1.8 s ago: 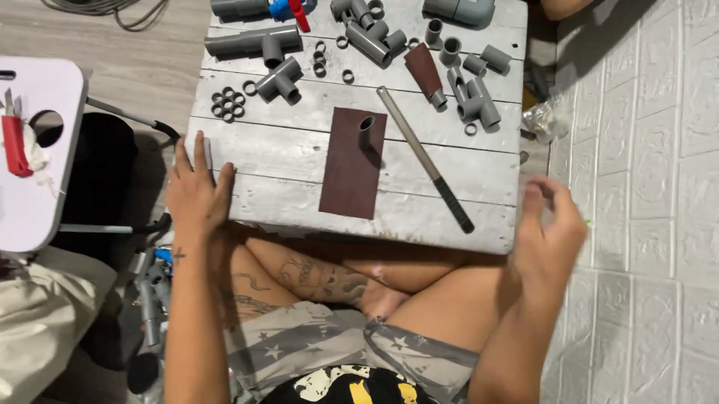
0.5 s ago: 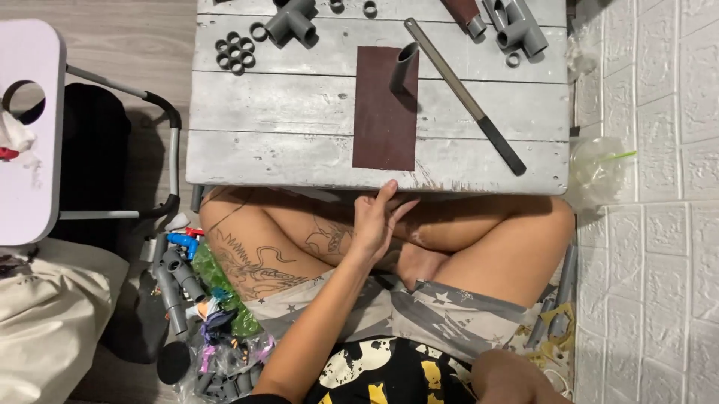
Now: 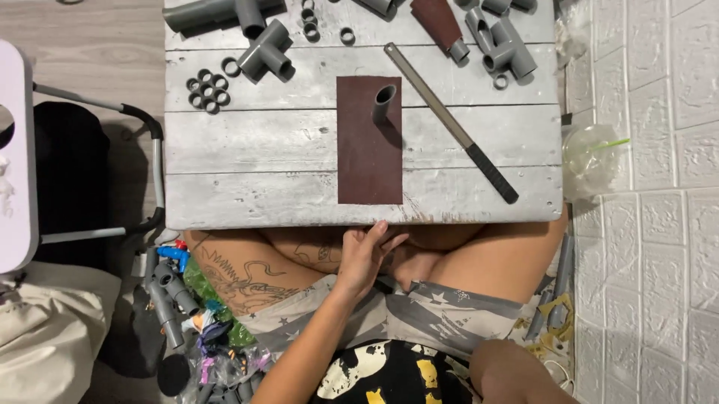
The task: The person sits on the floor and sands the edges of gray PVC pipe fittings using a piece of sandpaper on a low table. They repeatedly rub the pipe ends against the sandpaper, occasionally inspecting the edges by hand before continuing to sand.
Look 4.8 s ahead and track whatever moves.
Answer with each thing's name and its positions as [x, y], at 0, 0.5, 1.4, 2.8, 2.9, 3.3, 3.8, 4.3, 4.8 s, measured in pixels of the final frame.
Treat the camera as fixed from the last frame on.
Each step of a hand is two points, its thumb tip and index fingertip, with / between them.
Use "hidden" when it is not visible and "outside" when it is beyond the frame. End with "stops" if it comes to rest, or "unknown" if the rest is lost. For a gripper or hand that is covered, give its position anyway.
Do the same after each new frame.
short gray PVC pipe: [383, 104] [383, 104] [383, 94] [371, 74] [368, 72] [370, 114] [309, 151] [310, 152] [300, 153]
long metal file with black handle: [452, 123] [452, 123] [452, 123] [452, 123] [452, 123] [452, 123] [450, 118] [449, 104] [443, 113]
low white plank-pattern table: [362, 84] [353, 66] stops
left hand: [383, 225]/[387, 230] [349, 177]/[340, 148] [368, 150]/[349, 72] [368, 83]/[359, 60] [366, 86]/[360, 57] [359, 130]/[370, 93] [301, 177]/[305, 142] [304, 170]/[310, 141] [299, 161]/[299, 145]

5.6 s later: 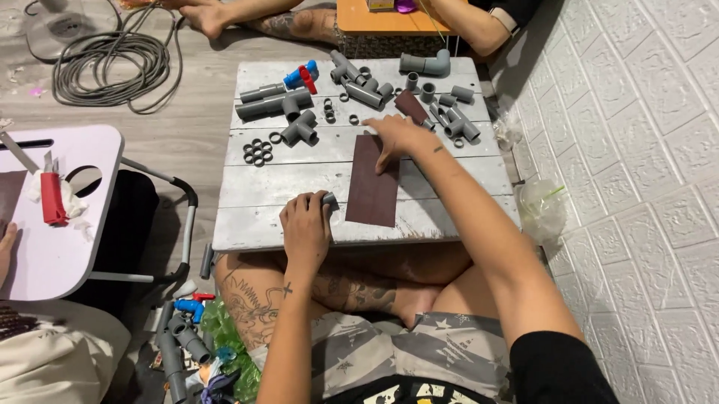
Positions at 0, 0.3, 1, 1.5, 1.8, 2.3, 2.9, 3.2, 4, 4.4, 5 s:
short gray PVC pipe: [326, 201] [323, 198] [334, 193] [345, 183] [353, 184] [353, 179] [360, 196] [356, 195] stops
maroon sandpaper sheet: [374, 181] [389, 128] [376, 172] [365, 170] [367, 156] [350, 146] [369, 156] [360, 170] [368, 180] [368, 180] [365, 185]
left hand: [327, 206]/[325, 195] [325, 205]/[320, 191] [337, 197]/[337, 182] [352, 186]/[346, 177] [359, 187]/[356, 177] [358, 183]/[355, 172] [366, 200]/[365, 189] [364, 199]/[359, 189] [358, 199]/[355, 185] [354, 200]/[351, 188] [360, 204]/[354, 193]
right hand: [376, 175]/[364, 124] [400, 120]/[418, 114] [391, 207]/[380, 203] [368, 199]/[364, 227] [368, 185]/[358, 160] [372, 170]/[347, 170] [371, 189]/[358, 160] [366, 192]/[353, 170] [361, 197]/[363, 194] [373, 189]/[371, 190] [396, 179]/[399, 182]

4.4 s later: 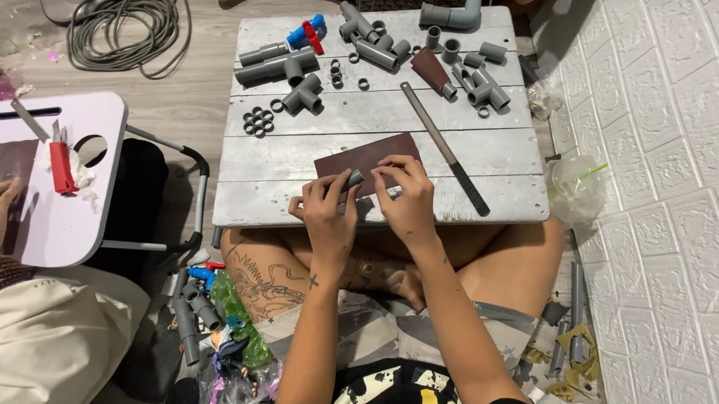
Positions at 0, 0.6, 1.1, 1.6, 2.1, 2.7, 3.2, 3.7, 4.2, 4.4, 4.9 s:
short gray PVC pipe: [351, 181] [358, 182] [353, 166] [357, 169] [358, 177] [406, 150] [389, 151] [423, 165] [402, 157] [382, 129] [407, 165]
maroon sandpaper sheet: [367, 163] [365, 168] [357, 167] [357, 167] [357, 167] [367, 170] [363, 167] [373, 165] [378, 171] stops
left hand: [356, 183]/[352, 171] [364, 187]/[357, 176] [356, 173]/[352, 159] [364, 173]/[357, 163] [360, 184]/[345, 143] [362, 183]/[353, 161] [374, 180]/[353, 154] [374, 177]/[350, 160] [385, 184]/[363, 158] [384, 184]/[365, 157] [378, 179]/[367, 155]
right hand: [375, 172]/[373, 173] [402, 161]/[406, 164] [635, 120]/[602, 66] [410, 187]/[408, 171] [371, 176]/[367, 170] [408, 166]/[405, 149] [392, 170]/[391, 148] [413, 183]/[416, 168] [399, 177]/[401, 157] [382, 150]/[380, 134] [401, 186]/[403, 172]

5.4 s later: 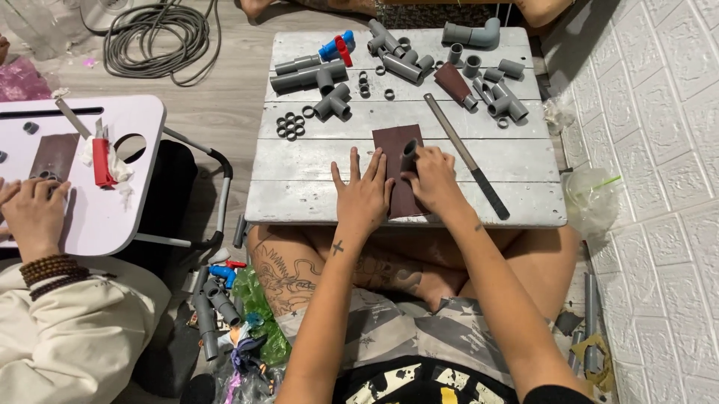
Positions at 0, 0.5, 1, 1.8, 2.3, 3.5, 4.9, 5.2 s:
short gray PVC pipe: [409, 156] [404, 144] [401, 140] [411, 147] [408, 159] [400, 131] [396, 165] [395, 148]
left hand: [393, 179]/[383, 157] [393, 179]/[384, 158] [394, 179]/[385, 156] [395, 181]/[386, 158] [395, 183]/[386, 160] [395, 181]/[384, 159] [403, 202]/[383, 159] [403, 204]/[384, 168]
right hand: [405, 175]/[406, 160] [399, 164]/[402, 150] [397, 160]/[400, 145] [407, 166]/[411, 153] [401, 178]/[407, 167] [397, 151]/[401, 138] [399, 181]/[397, 173] [397, 169]/[395, 134]

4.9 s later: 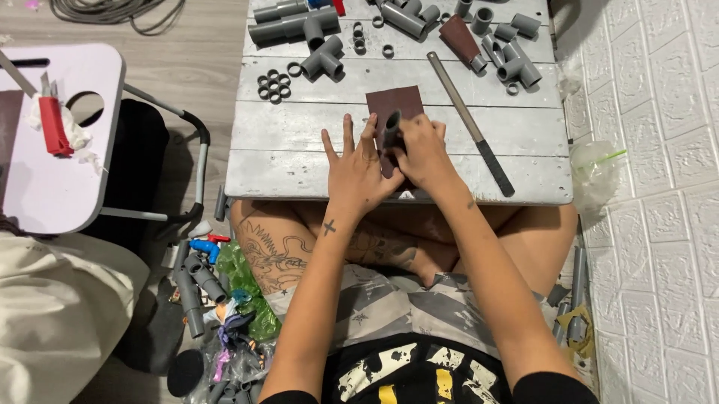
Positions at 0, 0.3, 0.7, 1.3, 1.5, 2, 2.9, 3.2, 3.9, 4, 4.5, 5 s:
short gray PVC pipe: [391, 129] [390, 110] [419, 102] [408, 130] [394, 107] [386, 113] [383, 228] [345, 196] [353, 200] [353, 200] [353, 196] [340, 190]
left hand: [399, 173]/[378, 124] [397, 175]/[378, 134] [387, 174]/[388, 162] [415, 184]/[419, 168] [421, 190]/[420, 169] [418, 192]/[418, 178] [380, 243]/[380, 186] [354, 203]/[356, 181] [360, 204]/[364, 182] [361, 204]/[365, 182] [359, 199]/[364, 176] [346, 188]/[355, 172]
right hand: [394, 147]/[392, 138] [391, 133]/[391, 94] [414, 130]/[419, 74] [408, 152]/[392, 132] [391, 128]/[383, 114] [384, 132]/[376, 116] [398, 228]/[386, 210] [384, 200]/[386, 175] [381, 191]/[372, 191] [380, 189]/[370, 188] [374, 186]/[371, 180] [386, 194]/[396, 194]

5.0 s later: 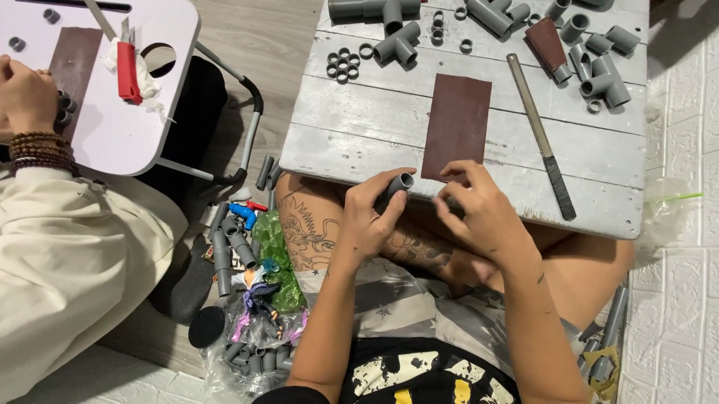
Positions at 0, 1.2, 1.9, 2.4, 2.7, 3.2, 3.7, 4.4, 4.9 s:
short gray PVC pipe: [395, 190] [410, 181] [429, 107] [424, 103] [425, 106] [429, 116] [433, 129] [436, 131] [432, 123]
maroon sandpaper sheet: [457, 129] [457, 129] [457, 129] [459, 147] [506, 89] [473, 94] [476, 104] [479, 96] [474, 99]
left hand: [402, 189]/[414, 173] [424, 180]/[430, 162] [444, 109]/[441, 104] [432, 101]/[428, 93] [435, 99]/[434, 93] [443, 115]/[440, 105] [448, 129]/[444, 131] [446, 128]/[441, 137] [449, 115]/[443, 122]
right hand: [437, 201]/[448, 203] [438, 174]/[432, 166] [462, 113]/[467, 102] [456, 128]/[473, 94] [485, 89]/[493, 84] [458, 134]/[451, 101] [450, 132]/[447, 102] [459, 137]/[447, 100] [474, 127]/[446, 125]

